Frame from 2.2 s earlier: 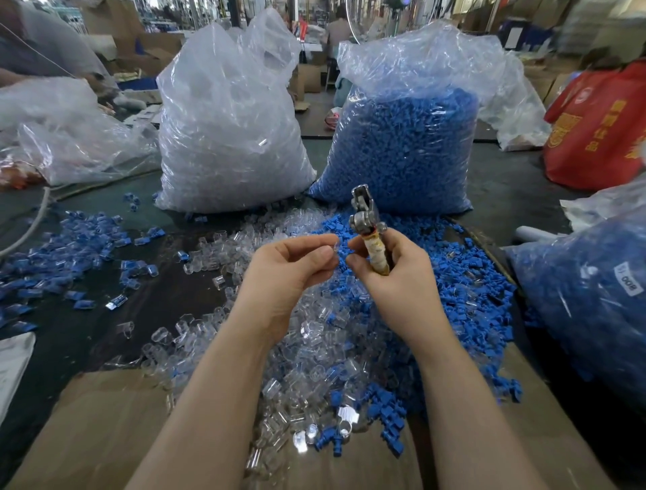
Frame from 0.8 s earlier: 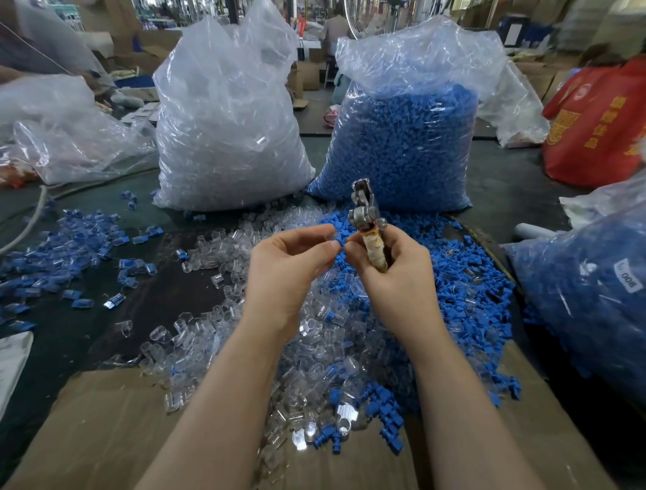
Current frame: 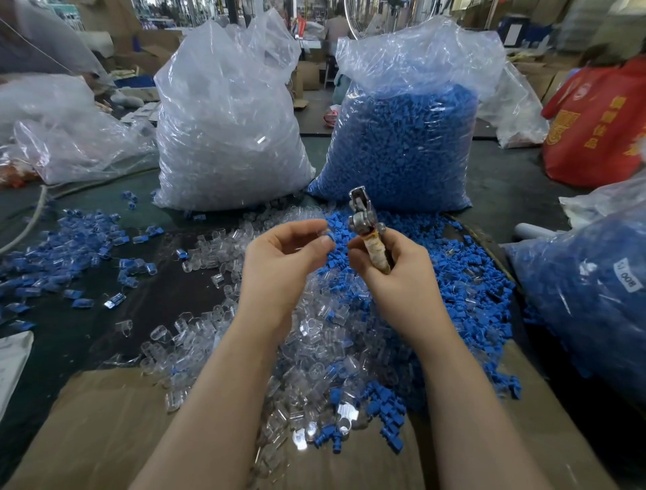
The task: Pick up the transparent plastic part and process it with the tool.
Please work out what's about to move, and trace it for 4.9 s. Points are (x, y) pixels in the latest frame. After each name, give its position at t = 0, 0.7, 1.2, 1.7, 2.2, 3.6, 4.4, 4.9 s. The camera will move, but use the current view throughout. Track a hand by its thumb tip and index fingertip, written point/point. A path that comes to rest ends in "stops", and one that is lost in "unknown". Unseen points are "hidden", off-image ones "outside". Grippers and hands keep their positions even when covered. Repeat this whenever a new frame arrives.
pliers with yellow taped handles: (370, 236) (353, 259) (355, 261) (353, 260) (368, 252) (350, 248) (387, 263) (403, 254)
left hand: (332, 244)/(329, 226) (325, 239)/(317, 217) (327, 240)/(321, 214) (325, 241)/(320, 215) (172, 239)/(178, 238) (313, 246)/(308, 243) (251, 286)/(248, 287) (265, 277)/(274, 263)
right hand: (348, 250)/(350, 250) (339, 272)/(344, 268) (359, 279)/(352, 275) (362, 282)/(353, 276) (369, 274)/(373, 273) (372, 277)/(376, 256) (405, 289)/(411, 288) (417, 286)/(432, 278)

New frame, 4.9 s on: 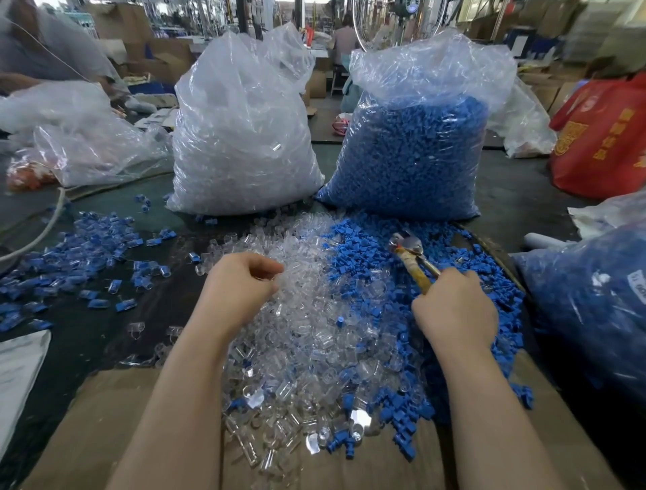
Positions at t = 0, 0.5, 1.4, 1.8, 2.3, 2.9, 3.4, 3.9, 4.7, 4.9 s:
pliers with yellow taped handles: (413, 262) (391, 273) (408, 274) (399, 271) (401, 261) (396, 215) (382, 216) (372, 219) (370, 222) (365, 222)
small clear plastic part: hidden hidden (315, 258) (324, 256) (329, 253) (334, 250) (344, 251) (342, 248) (325, 231) (332, 242)
small blue plastic insert: hidden hidden hidden hidden hidden hidden (351, 255) (349, 249) (328, 237) (335, 245)
left hand: (277, 282)/(286, 268) (266, 292)/(274, 275) (316, 272)/(315, 251) (330, 264)/(327, 247) (333, 262)/(330, 245) (338, 259)/(334, 249) (341, 258)/(344, 244) (348, 259)/(347, 236) (327, 244)/(322, 228) (334, 252)/(332, 239)
right hand: (427, 293)/(442, 286) (408, 300)/(416, 297) (423, 299)/(434, 299) (418, 298)/(428, 297) (419, 287)/(425, 289) (360, 252)/(366, 251) (354, 251)/(360, 252) (351, 252)/(353, 254) (354, 258)/(353, 263) (348, 256)/(350, 261)

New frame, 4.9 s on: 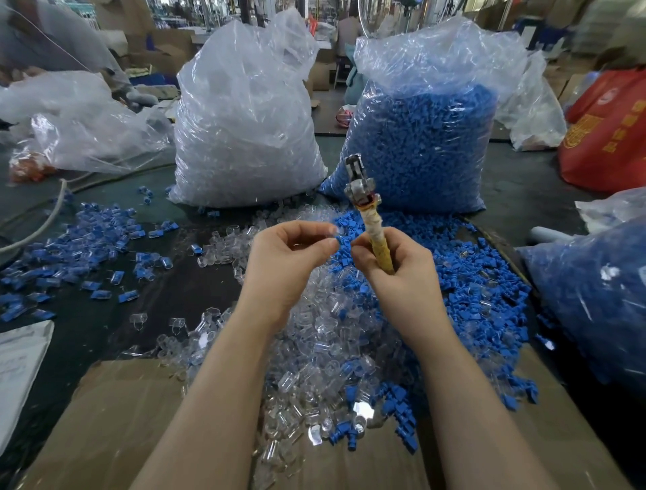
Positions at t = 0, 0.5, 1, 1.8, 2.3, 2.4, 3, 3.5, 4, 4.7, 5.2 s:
pliers with yellow taped handles: (369, 213) (363, 216) (356, 237) (347, 250) (346, 252) (345, 253) (408, 246) (408, 266) (406, 267) (414, 228) (397, 210)
small clear plastic part: (336, 233) (344, 244) (310, 217) (308, 216) (308, 220) (306, 221) hidden hidden hidden hidden hidden
small clear plastic part: hidden hidden hidden hidden hidden hidden hidden hidden hidden (304, 246) (329, 245)
small blue plastic insert: (339, 237) (347, 245) (313, 223) (311, 221) (310, 224) (308, 226) hidden hidden hidden hidden hidden
left hand: (337, 244)/(336, 230) (346, 251)/(349, 235) (313, 230)/(303, 211) stops
right hand: (352, 248)/(354, 254) (350, 249)/(350, 252) (349, 275)/(359, 271) (348, 289)/(356, 275) (368, 294)/(362, 285) (364, 292)/(359, 283) (422, 274)/(428, 273) (427, 294)/(438, 287) (425, 296)/(435, 297) (412, 257)/(417, 253) (379, 244)/(387, 237)

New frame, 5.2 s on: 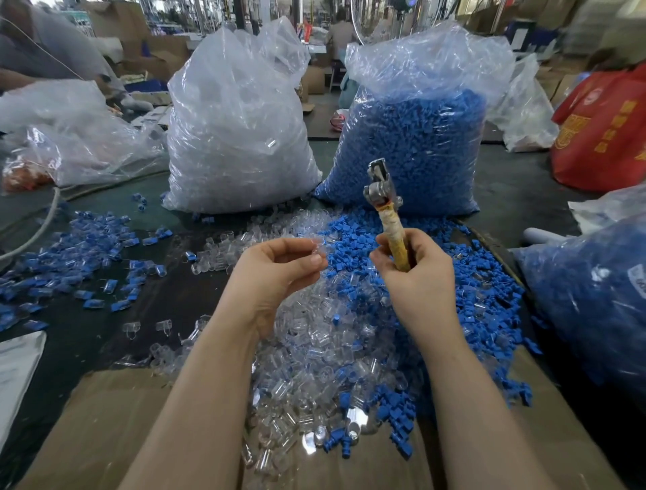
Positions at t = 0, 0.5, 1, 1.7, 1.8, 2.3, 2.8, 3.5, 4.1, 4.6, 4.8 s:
pliers with yellow taped handles: (389, 214) (378, 213) (361, 217) (372, 219) (375, 220) (363, 221) (366, 219) (351, 251) (349, 255) stops
small clear plastic part: (322, 251) (332, 255) (338, 253) (329, 237) (326, 235) (341, 247) (342, 248) (313, 221) stops
small blue plastic insert: hidden hidden (345, 250) (331, 240) (329, 238) (345, 248) (346, 249) (314, 225) stops
left hand: (320, 264)/(317, 247) (334, 267)/(334, 249) (341, 262)/(342, 247) (332, 248)/(329, 233) (330, 245)/(325, 231) (344, 255)/(343, 238) (348, 256)/(345, 237) (314, 231)/(310, 220) (314, 236)/(310, 221) stops
right hand: (372, 249)/(380, 242) (353, 249)/(362, 242) (349, 252)/(353, 248) (357, 252)/(355, 253) (356, 253)/(355, 259) (348, 251)/(351, 261) (349, 249)/(353, 265) (345, 292)/(354, 283) (357, 300)/(355, 286) stops

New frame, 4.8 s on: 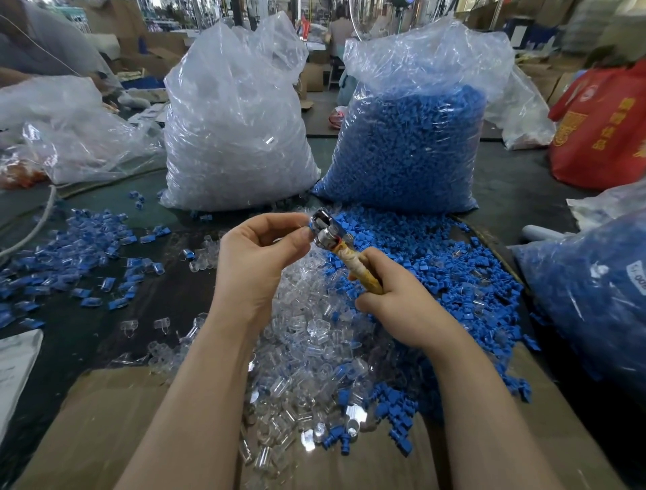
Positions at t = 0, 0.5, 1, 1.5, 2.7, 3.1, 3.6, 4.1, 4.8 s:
pliers with yellow taped handles: (345, 252) (347, 253) (379, 244) (412, 258) (404, 228) (392, 224) (395, 215) (395, 209) (376, 214)
small clear plastic part: (311, 223) (315, 225) (200, 242) hidden hidden hidden hidden hidden hidden
small clear plastic part: hidden hidden hidden hidden (300, 251) (336, 250) (331, 246) (343, 244) (341, 239)
small blue plastic insert: (313, 227) (316, 229) (201, 243) hidden hidden hidden hidden hidden hidden
left hand: (310, 234)/(306, 220) (317, 233)/(311, 221) (196, 240)/(202, 238) (190, 237)/(193, 231) (301, 255)/(296, 251) (339, 253)/(337, 248) (327, 256)/(328, 241) (346, 260)/(342, 241) (350, 252)/(347, 235)
right hand: (356, 298)/(354, 280) (366, 299)/(359, 285) (385, 265)/(389, 260) (425, 288)/(439, 285) (394, 249)/(404, 261) (374, 248)/(386, 261) (370, 246)/(365, 241) (357, 240)/(364, 243) (351, 244)/(352, 244)

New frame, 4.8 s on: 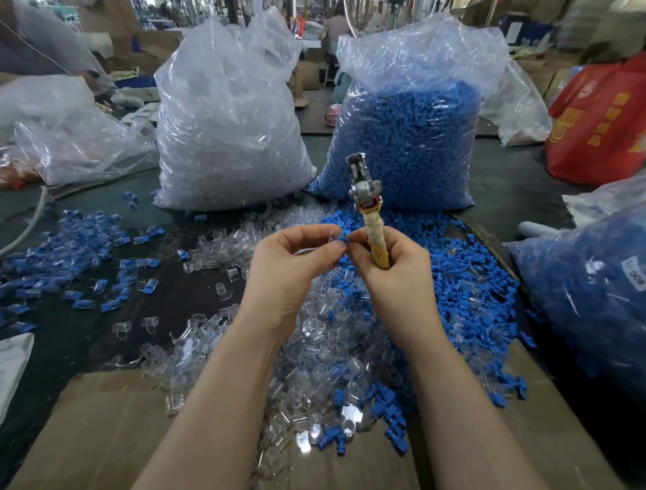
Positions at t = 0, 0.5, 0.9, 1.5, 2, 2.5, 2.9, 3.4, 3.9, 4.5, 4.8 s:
pliers with yellow taped handles: (370, 211) (370, 212) (351, 244) (346, 251) (348, 254) (367, 238) (392, 251) (393, 266) (395, 267) (397, 218) (383, 219)
small clear plastic part: (335, 237) (338, 238) (319, 226) (309, 222) (310, 225) (238, 216) hidden hidden hidden hidden hidden
small clear plastic part: hidden hidden hidden hidden hidden hidden hidden hidden (255, 254) (327, 246) (333, 248)
small blue plastic insert: (342, 238) (342, 240) (322, 230) (312, 226) (313, 228) (236, 213) hidden hidden hidden hidden hidden
left hand: (344, 250)/(341, 233) (341, 249)/(340, 231) (324, 236)/(316, 222) (312, 233)/(303, 215) (314, 238)/(305, 216) (237, 218)/(250, 217) (148, 262)/(159, 253) (219, 286)/(233, 272) (253, 258)/(253, 251) (328, 258)/(322, 244) (337, 261)/(332, 248)
right hand: (346, 242)/(346, 242) (346, 241)/(345, 245) (343, 280)/(351, 275) (342, 287)/(358, 280) (362, 293)/(357, 281) (369, 269)/(377, 259) (402, 273)/(407, 254) (411, 291)/(418, 286) (411, 293)/(423, 285) (375, 249)/(377, 252) (361, 250)/(364, 256)

